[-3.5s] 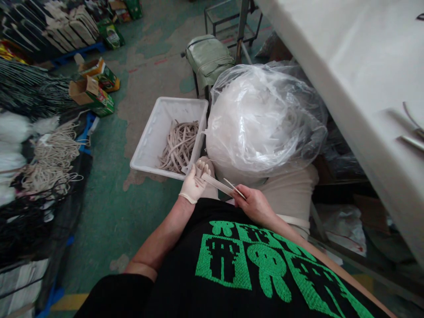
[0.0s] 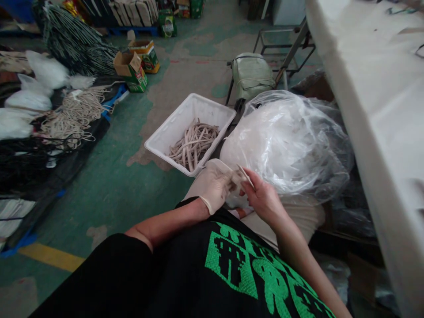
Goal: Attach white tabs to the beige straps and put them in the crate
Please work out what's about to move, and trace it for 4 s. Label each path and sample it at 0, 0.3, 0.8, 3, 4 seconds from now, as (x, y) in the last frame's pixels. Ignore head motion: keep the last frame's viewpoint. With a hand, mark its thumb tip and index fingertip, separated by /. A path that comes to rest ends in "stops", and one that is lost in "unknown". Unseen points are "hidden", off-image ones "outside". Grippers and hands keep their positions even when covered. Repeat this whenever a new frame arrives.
beige strap: (229, 171) (226, 170) (235, 184) (274, 186) (204, 137)
beige strap: (246, 176) (249, 181) (266, 204) (299, 175) (247, 188)
translucent white plastic strip: (217, 163) (210, 165) (216, 171) (265, 200) (205, 171)
left hand: (231, 169)/(234, 167) (231, 168)/(234, 168) (243, 188)/(250, 190) (270, 194)/(269, 195) (187, 98)/(179, 95)
right hand: (245, 185)/(241, 170) (246, 187)/(242, 174) (260, 205)/(252, 189) (285, 180)/(271, 178) (249, 192)/(240, 182)

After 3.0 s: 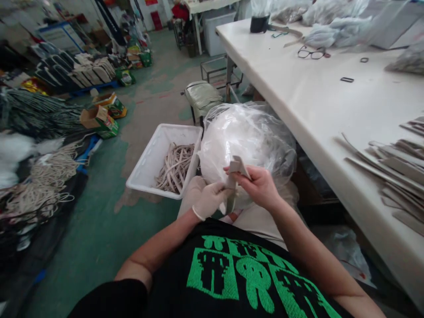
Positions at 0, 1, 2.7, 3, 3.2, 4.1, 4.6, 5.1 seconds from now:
beige strap: (232, 181) (176, 159) hidden hidden hidden hidden hidden hidden
beige strap: (240, 166) (214, 191) (230, 175) (227, 164) (227, 163) (216, 197) (207, 197) (203, 193)
translucent white plastic strip: (229, 196) (187, 189) hidden hidden hidden hidden hidden hidden
translucent white plastic strip: hidden hidden (219, 196) (217, 184) (216, 186) (166, 172) (194, 186) (192, 187)
left hand: (233, 189)/(235, 190) (148, 133)/(142, 132) (208, 190)/(217, 183) unknown
right hand: (232, 174)/(225, 176) (217, 194)/(208, 188) (218, 181)/(219, 185) (218, 170)/(218, 174) (218, 169)/(218, 173) (208, 200)/(211, 215) (202, 203)/(204, 217) (197, 202)/(200, 219)

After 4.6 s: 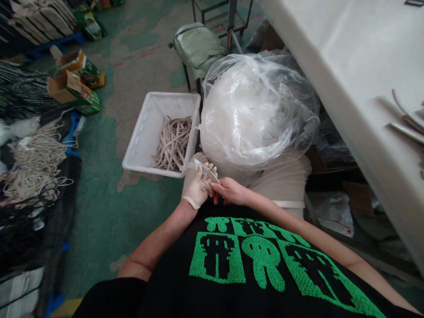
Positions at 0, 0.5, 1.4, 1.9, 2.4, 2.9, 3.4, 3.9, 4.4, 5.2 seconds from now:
beige strap: (213, 178) (209, 174) (203, 176) (213, 177) (215, 174) (236, 189) (235, 193) (234, 188) (219, 181) (231, 187)
translucent white plastic strip: (197, 166) (196, 167) (186, 173) (190, 172) (190, 167) (191, 165) (193, 168) (183, 166) (192, 170) (199, 176)
left hand: (201, 168)/(205, 162) (207, 171)/(212, 172) (200, 175)/(205, 172) (197, 171)/(203, 167) (201, 169)/(207, 164) (208, 169)/(215, 163) (198, 166)/(204, 161) (199, 168)/(205, 165) (219, 177)/(225, 174) (203, 170)/(217, 170)
right hand: (208, 185)/(211, 198) (204, 184)/(207, 201) (212, 181)/(205, 168) (221, 179)/(213, 164) (227, 180)/(217, 169) (252, 214)/(234, 186) (256, 206)/(247, 205) (260, 203)/(253, 193) (238, 197)/(232, 194) (246, 185)/(236, 188)

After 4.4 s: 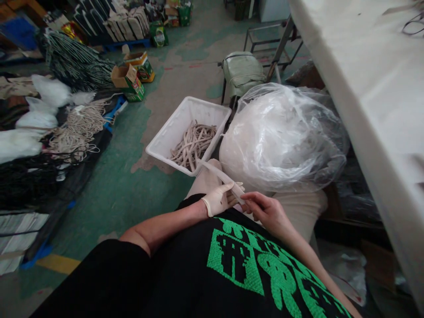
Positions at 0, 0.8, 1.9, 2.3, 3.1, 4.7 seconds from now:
beige strap: (232, 185) (242, 194) (265, 159) (278, 163) hidden hidden
translucent white plastic strip: (211, 168) (216, 175) (264, 191) (244, 208) hidden hidden
left hand: (232, 182)/(239, 182) (219, 172)/(231, 177) unknown
right hand: (247, 203)/(241, 201) (260, 192)/(249, 193) (264, 159)/(245, 159) (312, 152)/(287, 149) (231, 198)/(224, 186) (272, 182)/(268, 173)

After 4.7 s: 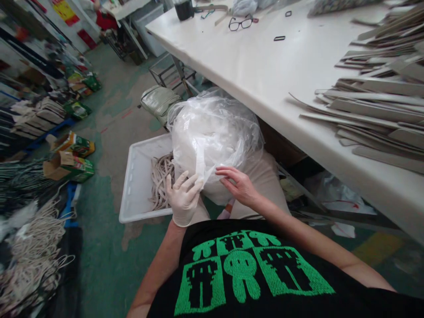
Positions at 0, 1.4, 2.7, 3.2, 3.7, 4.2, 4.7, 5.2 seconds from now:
beige strap: hidden hidden hidden outside (251, 167) (205, 215) (188, 210) (191, 199)
translucent white plastic strip: (200, 159) (182, 182) hidden hidden (172, 187) (161, 203) (168, 199) (171, 196)
left hand: (197, 188)/(204, 182) (180, 188)/(180, 178) unknown
right hand: (219, 182)/(213, 176) (180, 177)/(183, 180) (248, 159)/(240, 150) outside (264, 174)/(259, 172) (237, 216)/(233, 217) (191, 216)/(200, 219) (198, 204)/(205, 206)

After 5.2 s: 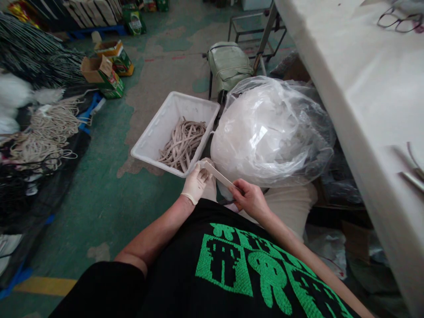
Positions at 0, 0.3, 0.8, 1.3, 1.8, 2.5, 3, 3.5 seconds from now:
beige strap: (221, 178) (222, 179) (214, 175) (224, 173) (213, 168) (227, 179) (229, 183) (242, 212)
translucent white plastic strip: (203, 163) (203, 164) (192, 161) (187, 163) (196, 161) (204, 166) (211, 169) (204, 175)
left hand: (199, 164)/(204, 162) (199, 164)/(204, 163) (206, 168)/(209, 167) (203, 165)/(206, 164) (213, 167)/(212, 164) (202, 166)/(207, 162) (224, 179)/(229, 176) (193, 160)/(198, 156)
right hand: (229, 187)/(232, 193) (230, 188)/(233, 194) (222, 182)/(220, 179) (229, 174)/(224, 159) (225, 173)/(218, 159) (237, 196)/(232, 188) (237, 185)/(227, 187) (302, 228)/(292, 232)

